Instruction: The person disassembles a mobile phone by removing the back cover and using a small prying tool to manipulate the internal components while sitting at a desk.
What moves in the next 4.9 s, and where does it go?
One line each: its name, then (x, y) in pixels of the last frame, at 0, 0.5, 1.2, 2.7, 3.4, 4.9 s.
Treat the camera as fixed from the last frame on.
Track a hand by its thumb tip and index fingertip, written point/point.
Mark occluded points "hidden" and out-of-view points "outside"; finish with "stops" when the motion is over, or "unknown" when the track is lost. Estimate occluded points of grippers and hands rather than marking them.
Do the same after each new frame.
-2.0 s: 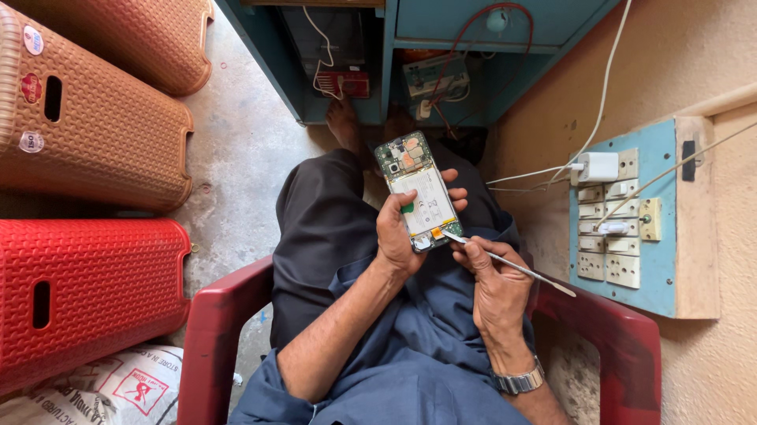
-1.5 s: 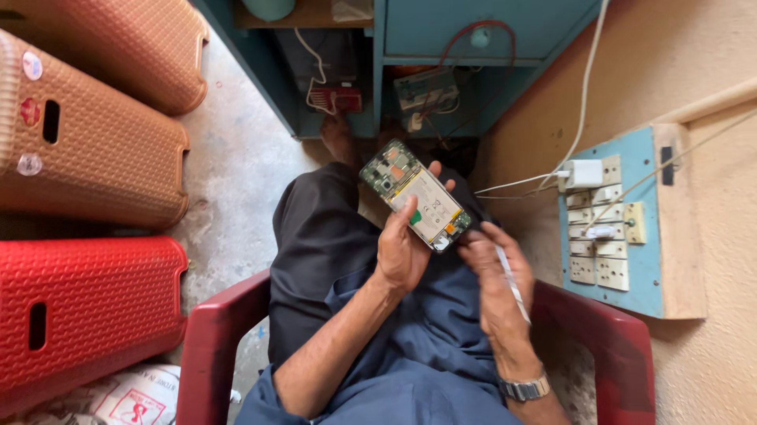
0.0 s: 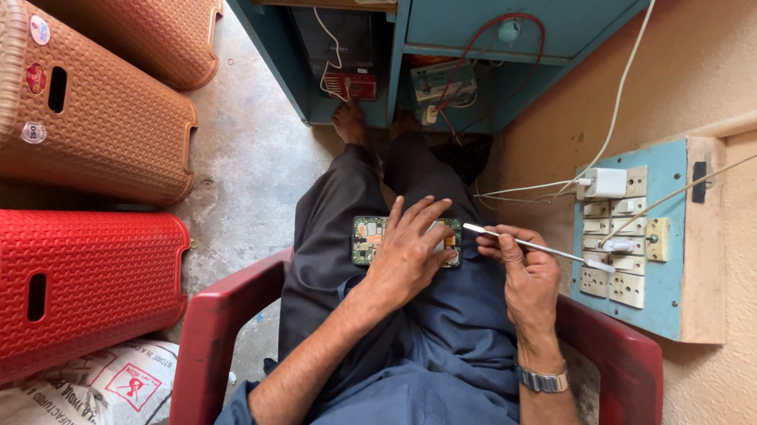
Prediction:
thin metal prying tool: (537, 247) (532, 246) (531, 240) (524, 273) (528, 264) (499, 320)
left hand: (452, 257)/(450, 236) (452, 258)/(447, 239) (442, 248)/(446, 233) (437, 246)/(442, 235) stops
right hand: (504, 237)/(498, 228) (503, 237)/(494, 233) (508, 236)/(495, 231) (491, 263)/(484, 259) (487, 259)/(480, 258) (462, 296)/(470, 285)

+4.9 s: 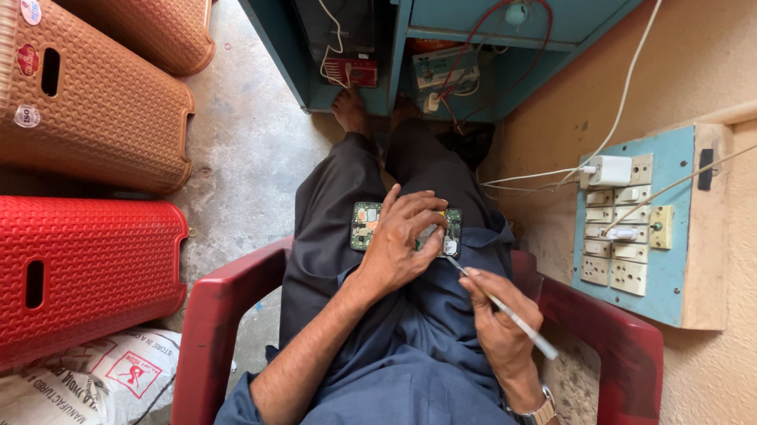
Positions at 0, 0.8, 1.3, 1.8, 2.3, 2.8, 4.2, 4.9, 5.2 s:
thin metal prying tool: (502, 307) (494, 320) (531, 277) (510, 210) (487, 193) (470, 184) (501, 310) (485, 319) (485, 320)
left hand: (438, 237)/(443, 226) (439, 237)/(445, 225) (439, 239)/(445, 227) (441, 237)/(445, 223) (440, 236)/(445, 224) (441, 236)/(449, 219) (443, 257)/(455, 236) (446, 254)/(456, 232) (449, 253)/(457, 232)
right hand: (465, 283)/(473, 273) (462, 281)/(475, 283) (479, 263)/(478, 250) (465, 230)/(466, 227) (457, 217)/(458, 213) (450, 212)/(455, 206) (462, 277)/(474, 272) (457, 281)/(464, 274) (457, 281)/(464, 275)

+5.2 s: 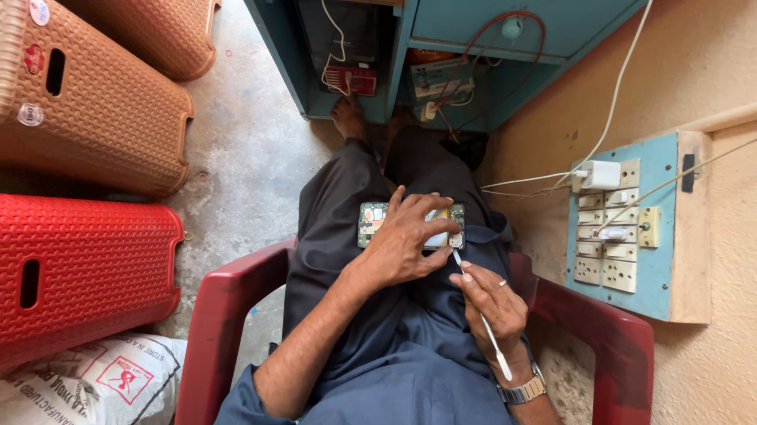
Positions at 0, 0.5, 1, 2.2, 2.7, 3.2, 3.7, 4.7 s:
opened smartphone with exposed battery: (410, 226) (412, 231) (434, 244) (429, 254) (422, 236) stops
thin metal prying tool: (483, 315) (534, 312) (558, 258) (477, 232) (452, 232) (443, 238) (433, 248) (458, 225)
small phone speaker module: (455, 241) (456, 245) hidden (389, 253) (376, 235) stops
left hand: (448, 252)/(456, 231) (437, 254)/(453, 202) (426, 223)/(416, 207) (398, 288)/(381, 235) (382, 269)/(371, 226) (383, 268)/(372, 230) (383, 268)/(372, 230) (382, 266)/(364, 237)
right hand: (456, 278)/(463, 271) (490, 277)/(502, 277) (541, 245)/(543, 242) (438, 229)/(437, 227) (408, 233)/(414, 229) (403, 237)/(408, 232) (393, 243)/(402, 237) (413, 228)/(416, 227)

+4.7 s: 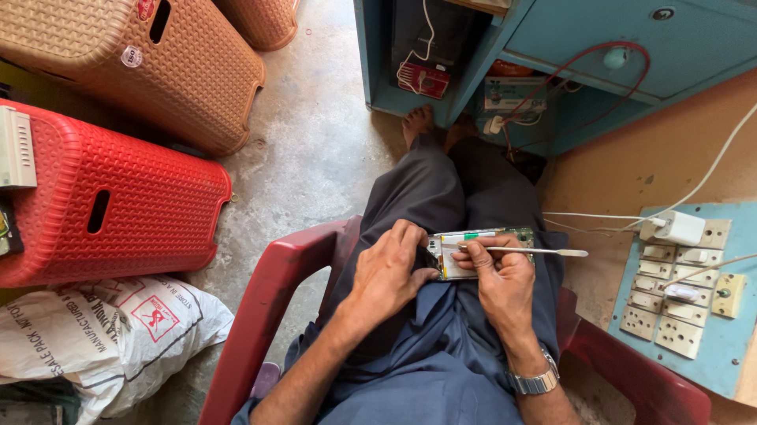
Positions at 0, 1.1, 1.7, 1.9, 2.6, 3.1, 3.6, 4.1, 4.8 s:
opened smartphone with exposed battery: (478, 254) (487, 242) (485, 244) (483, 248) (486, 238) (496, 266) (499, 281) stops
thin metal prying tool: (520, 250) hidden outside outside (526, 153) (538, 262) (543, 228) (557, 229) (550, 236)
small phone speaker module: (432, 247) (460, 245) outside outside hidden hidden hidden hidden hidden
left hand: (433, 274)/(423, 241) (453, 248)/(454, 231) (468, 247)/(470, 213) (466, 241)/(468, 219) (485, 221)/(502, 152) (490, 220)/(496, 201) (493, 231)/(498, 221) (490, 233)/(497, 222) (490, 230)/(500, 204)
right hand: (472, 244)/(473, 243) (476, 254)/(464, 243) (720, 7)/(700, 24) outside (524, 206)/(519, 187) (506, 283)/(500, 272) (524, 244)/(520, 237) (522, 246)/(517, 238) (532, 249)/(543, 232)

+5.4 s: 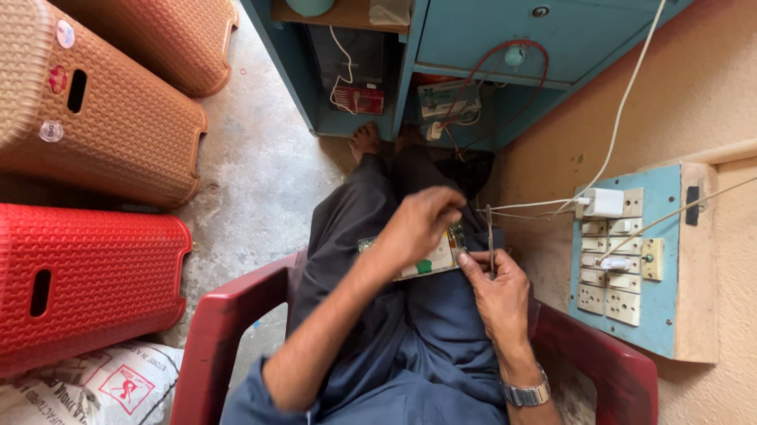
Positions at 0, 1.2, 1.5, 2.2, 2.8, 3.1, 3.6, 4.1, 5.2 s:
thin metal prying tool: (490, 240) (456, 242) (455, 244) (449, 251) (446, 260) (421, 265) (430, 266) (492, 237) (489, 237)
left hand: (458, 216)/(459, 201) (448, 246)/(445, 231) (447, 246)/(441, 221) (442, 252)/(443, 215) (438, 255)/(445, 215) (417, 240)/(434, 212) (430, 231)/(431, 215) (433, 240)/(432, 229) (440, 260)/(434, 229)
right hand: (460, 257)/(467, 262) (457, 249)/(468, 237) (457, 250)/(468, 238) (454, 251)/(464, 241) (449, 248)/(461, 242) (443, 252)/(446, 245) (439, 266)/(446, 253) (468, 250)/(469, 246) (465, 251)/(467, 246)

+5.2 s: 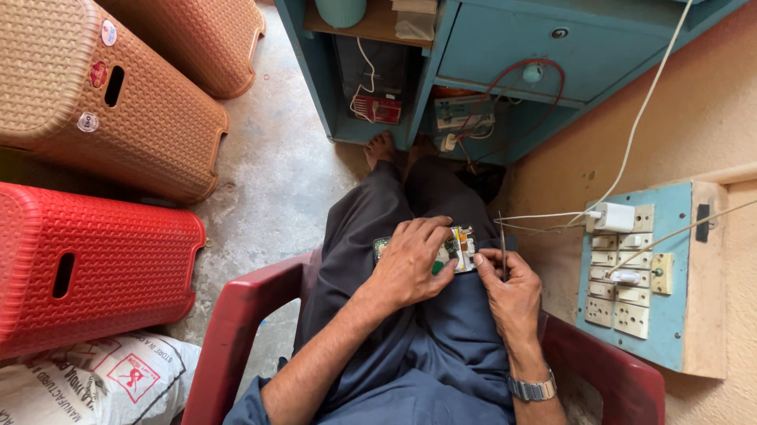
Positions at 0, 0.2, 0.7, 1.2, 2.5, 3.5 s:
thin metal prying tool: (503, 246) (503, 246) (543, 239) (554, 259) (536, 260) (516, 272)
left hand: (455, 264)/(450, 233) (452, 264)/(453, 234) (445, 280)/(453, 240) (444, 278)/(450, 240) (449, 270)/(448, 233) (447, 269)/(447, 231)
right hand: (478, 258)/(480, 253) (479, 258)/(481, 254) (526, 251)/(510, 250) (552, 252)/(537, 249) (498, 242)/(498, 238) (477, 244)/(484, 240)

